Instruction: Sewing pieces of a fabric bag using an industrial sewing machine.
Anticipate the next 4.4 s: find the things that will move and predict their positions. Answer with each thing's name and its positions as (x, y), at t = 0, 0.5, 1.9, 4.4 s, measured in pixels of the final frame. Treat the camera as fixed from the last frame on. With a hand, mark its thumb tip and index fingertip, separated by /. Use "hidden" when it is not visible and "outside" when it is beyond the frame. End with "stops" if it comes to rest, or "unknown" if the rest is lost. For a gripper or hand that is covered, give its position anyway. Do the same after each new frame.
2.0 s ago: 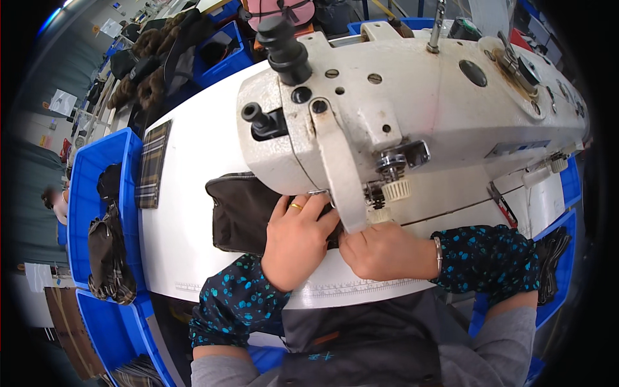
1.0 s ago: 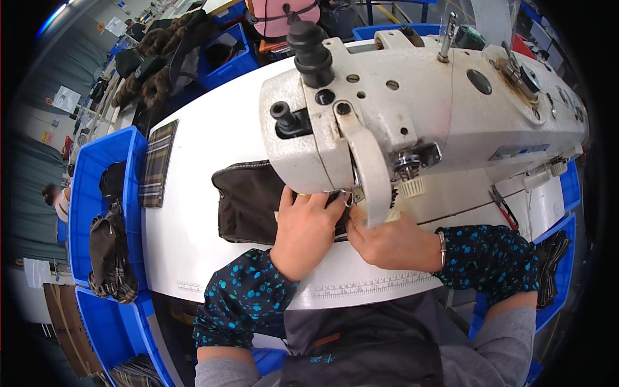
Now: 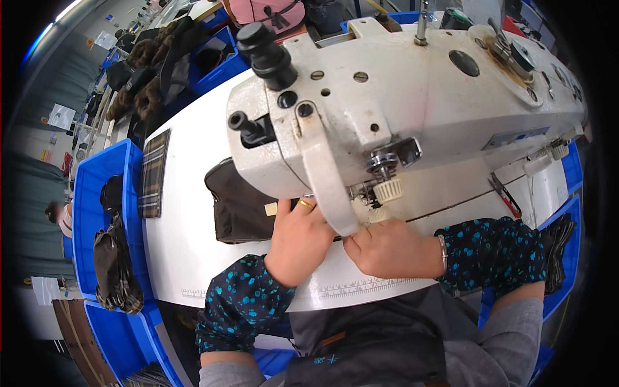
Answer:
dark brown fabric bag panel with beige label: (259, 207) (253, 204) (252, 195) (306, 233)
left hand: (327, 226)/(340, 207) (319, 213)/(330, 203) (322, 210)/(329, 197) (358, 338)/(393, 310)
right hand: (361, 246)/(354, 230) (361, 242)/(355, 229) (366, 239)/(346, 217) (366, 242)/(355, 226)

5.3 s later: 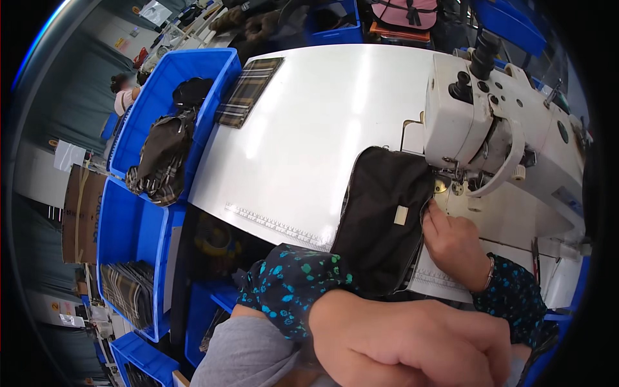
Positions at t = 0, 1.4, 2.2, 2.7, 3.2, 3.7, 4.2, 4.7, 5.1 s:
dark brown fabric bag panel with beige label: (381, 219) (380, 202) (376, 213) (378, 214) (377, 195) (391, 174) (378, 174) stops
left hand: outside (398, 262)/(414, 227) (377, 268)/(405, 240) (385, 264)/(412, 240) (398, 241)/(421, 217) (408, 210)/(410, 200) (392, 240)/(410, 205) (377, 223)/(402, 207) (391, 230)/(406, 223)
right hand: (433, 230)/(430, 213) (409, 266)/(418, 253) (403, 275)/(413, 265) (399, 283)/(409, 270) (409, 264)/(417, 248) (419, 240)/(425, 226) (409, 246)/(403, 231) (405, 255)/(393, 239) (421, 248)/(423, 244)

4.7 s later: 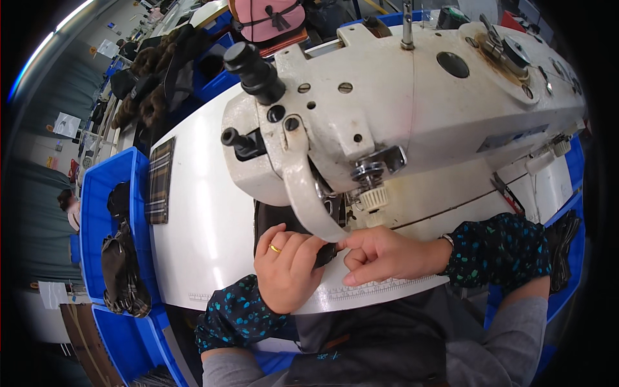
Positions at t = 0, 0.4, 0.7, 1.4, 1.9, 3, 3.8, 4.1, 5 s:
dark brown fabric bag panel with beige label: (284, 215) (286, 217) (280, 220) (278, 209) (271, 209) (262, 202) (252, 255) (247, 192) (246, 185)
left hand: (311, 259)/(321, 237) (325, 261)/(334, 249) (329, 266)/(338, 251) (325, 240)/(338, 223) (319, 228)/(335, 208) (305, 204)/(311, 197) (331, 236)/(338, 212) (316, 221)/(334, 198) (311, 211)/(325, 194)
right hand: (347, 279)/(330, 269) (362, 263)/(362, 260) (364, 273)/(366, 265) (357, 243)/(364, 239) (369, 220)/(374, 214) (360, 216)/(348, 207) (362, 223)/(353, 211) (365, 214)/(348, 199) (369, 221)/(377, 218)

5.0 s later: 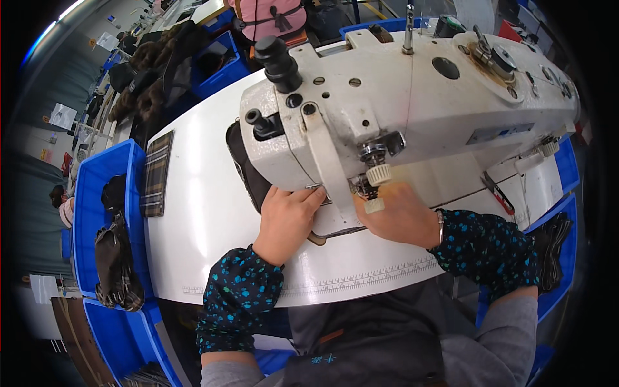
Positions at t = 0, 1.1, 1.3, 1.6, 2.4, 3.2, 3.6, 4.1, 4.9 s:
dark brown fabric bag panel with beige label: (251, 174) (488, 293) (538, 279) (520, 251) (542, 269) stops
plaid fabric piece: (157, 174) (157, 174) (157, 174) (157, 174) (157, 175) (240, 251) (280, 243) (280, 243) (280, 256)
dark brown fabric bag panel with beige label: (112, 259) (112, 259) (112, 259) (112, 259) (112, 259) (112, 259) (110, 260) (111, 257) (198, 263)
left hand: (308, 206)/(322, 190) (327, 288)/(332, 280) (308, 269)/(309, 260) (314, 265)/(314, 256) (165, 198)/(163, 197) (288, 234)/(291, 223) (132, 246)/(119, 239) (130, 281)/(128, 276) (245, 232)/(236, 236)
right hand: (364, 216)/(372, 214) (488, 291)/(490, 273) (547, 288)/(554, 268) (496, 264)/(517, 241) (419, 241)/(420, 236) (321, 293)/(308, 272) (341, 281)/(341, 248) (340, 282)/(336, 249) (329, 276)/(326, 248)

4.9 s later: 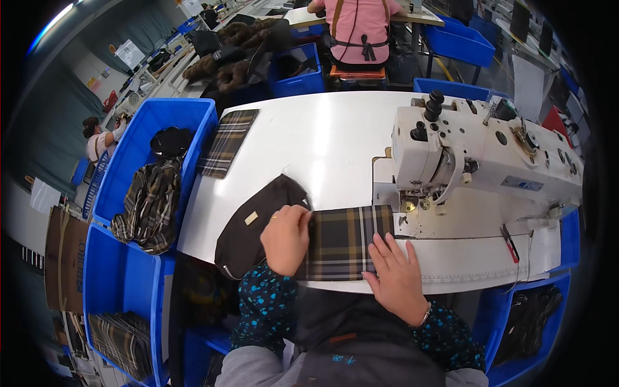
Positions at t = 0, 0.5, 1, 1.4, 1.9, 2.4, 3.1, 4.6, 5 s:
plaid fabric piece: (339, 242) (349, 230) (365, 230) (365, 230) hidden hidden hidden (382, 257) (380, 250)
dark brown fabric bag panel with beige label: (257, 226) (271, 275) (318, 294) (331, 324) (344, 226) (335, 239) (341, 237) (344, 235) (347, 231)
left hand: (310, 214)/(301, 215) (234, 305)/(227, 283) (327, 342)/(330, 317) (249, 336)/(250, 295) (298, 256)/(297, 234) (370, 229)/(360, 215) (375, 215)/(372, 206) (381, 210)/(372, 198) (388, 203)/(390, 192)
right hand: (366, 274)/(373, 248) (369, 275)/(372, 250) (331, 343)/(336, 327) (398, 339)/(405, 326) (398, 246)/(393, 238) (383, 277)/(374, 264) (391, 260)/(392, 250) (394, 260)/(395, 247) (397, 253)/(397, 241)

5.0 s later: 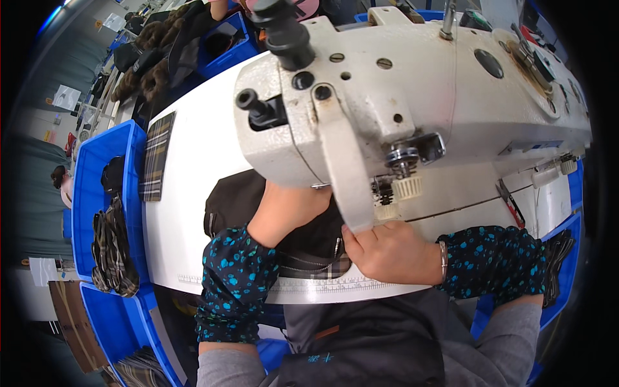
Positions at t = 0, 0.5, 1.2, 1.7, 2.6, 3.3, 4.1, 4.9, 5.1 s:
plaid fabric piece: (314, 270) (315, 259) (246, 246) (246, 244) (252, 250) (248, 231) (247, 230) hidden hidden
dark brown fabric bag panel with beige label: (282, 237) (284, 223) (267, 206) (266, 207) (269, 212) (260, 195) (256, 198) (250, 214) (247, 214)
left hand: (334, 183)/(333, 168) (325, 166)/(335, 144) (328, 242)/(338, 213) (331, 240)/(341, 221) (340, 234)/(348, 219) (337, 204)/(334, 203) (324, 224)/(343, 202) (333, 210)/(337, 194) (331, 212)/(336, 195)
right hand: (359, 244)/(356, 229) (366, 233)/(354, 218) (365, 228)/(358, 214) (364, 254)/(353, 244) (364, 260)/(356, 241) (365, 234)/(360, 220) (364, 243)/(350, 226) (362, 226)/(359, 221) (359, 228)/(359, 224)

